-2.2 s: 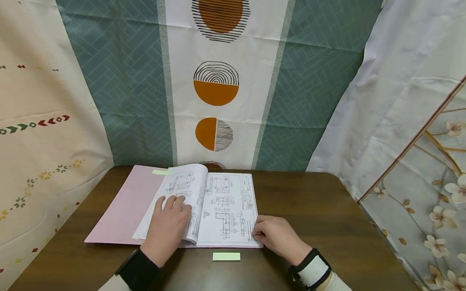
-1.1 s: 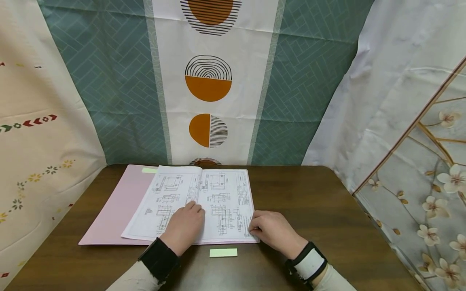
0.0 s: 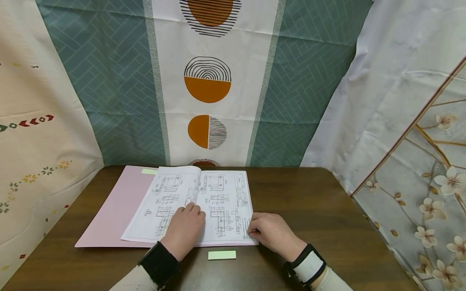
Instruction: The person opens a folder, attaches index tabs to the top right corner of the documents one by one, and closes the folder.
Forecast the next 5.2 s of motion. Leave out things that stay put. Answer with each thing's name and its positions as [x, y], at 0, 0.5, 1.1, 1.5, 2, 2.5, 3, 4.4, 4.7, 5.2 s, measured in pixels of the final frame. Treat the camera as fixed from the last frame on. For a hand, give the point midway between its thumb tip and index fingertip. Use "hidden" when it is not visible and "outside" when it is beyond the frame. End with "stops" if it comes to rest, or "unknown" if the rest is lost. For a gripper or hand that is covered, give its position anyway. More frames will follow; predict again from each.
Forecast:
pad of green index tabs: [222, 255] [222, 255] [222, 255] [222, 255] [222, 255] [224, 254] [226, 256] [231, 222] [228, 215] [229, 213]
left hand: [197, 222] [213, 229] [216, 257] [214, 260] [213, 259] [213, 258] [215, 257] [220, 225] [219, 218] [221, 217]
right hand: [248, 236] [248, 236] [247, 236] [247, 236] [248, 236] [247, 236] [248, 236] [246, 234] [244, 225] [231, 217]

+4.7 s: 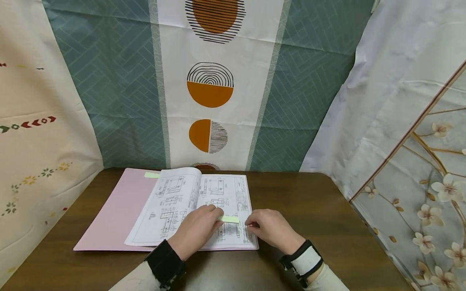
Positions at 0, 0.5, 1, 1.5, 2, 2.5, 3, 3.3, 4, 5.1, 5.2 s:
pad of green index tabs: [229, 218] [230, 217] [229, 218] [231, 219] [232, 219] [233, 220] [232, 220] [234, 223] [231, 228] [224, 242] [224, 246]
left hand: [220, 222] [222, 220] [222, 222] [223, 223] [224, 222] [224, 223] [224, 223] [225, 226] [223, 231] [215, 245] [215, 249]
right hand: [244, 229] [232, 221] [232, 222] [234, 218] [234, 216] [234, 216] [233, 218] [233, 217] [235, 216] [238, 211] [238, 211]

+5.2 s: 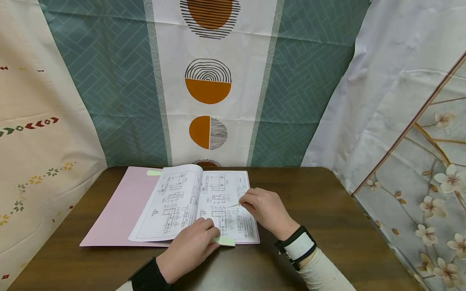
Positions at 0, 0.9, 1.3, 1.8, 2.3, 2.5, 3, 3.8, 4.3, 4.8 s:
pad of green index tabs: [225, 242] [223, 252] stops
single green index tab: [234, 205] [234, 205] [238, 202] [241, 200] [245, 195] [246, 189] [246, 177] stops
left hand: [216, 244] [212, 255] [218, 241] [219, 224] stops
right hand: [238, 207] [239, 207] [241, 203] [244, 201] [248, 195] [249, 189] [249, 176] stops

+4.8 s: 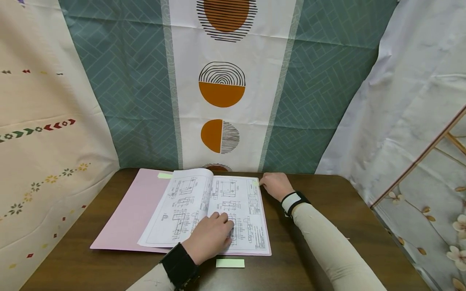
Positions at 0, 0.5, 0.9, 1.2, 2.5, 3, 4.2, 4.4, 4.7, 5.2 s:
left hand: [229, 235] [236, 218] [241, 209] [247, 201] [254, 190] [254, 194] [243, 218] [240, 233] [241, 247] [239, 248]
right hand: [260, 184] [260, 186] [260, 185] [259, 185] [260, 186] [259, 186] [258, 193] [259, 200] [259, 216] [262, 228]

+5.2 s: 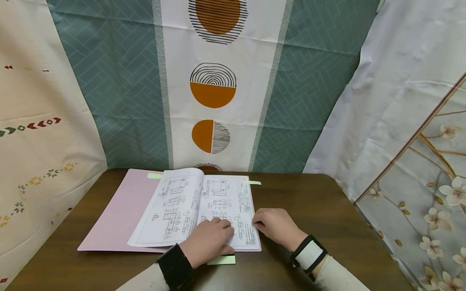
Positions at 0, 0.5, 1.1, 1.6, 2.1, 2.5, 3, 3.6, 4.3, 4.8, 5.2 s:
single green index tab: [253, 183] [253, 183] [253, 183] [253, 183] [253, 183] [254, 178] [213, 153] [185, 155] [158, 170] hidden hidden
technical drawing page: [227, 210] [227, 211] [230, 210] [230, 211] [228, 208] [231, 204] [214, 197] [197, 198] [180, 197] [173, 205] [172, 206]
left hand: [230, 245] [228, 246] [227, 239] [226, 240] [231, 230] [219, 218] [195, 220] [176, 221] [177, 220] [207, 226] [201, 227]
right hand: [252, 226] [254, 237] [256, 232] [255, 235] [249, 238] stops

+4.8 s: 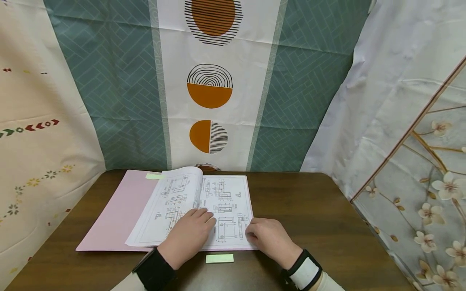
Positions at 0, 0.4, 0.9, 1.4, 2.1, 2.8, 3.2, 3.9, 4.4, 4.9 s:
left hand: [206, 225] [200, 226] [195, 227] [194, 225] [200, 223] [213, 258] [212, 265] [212, 264] stops

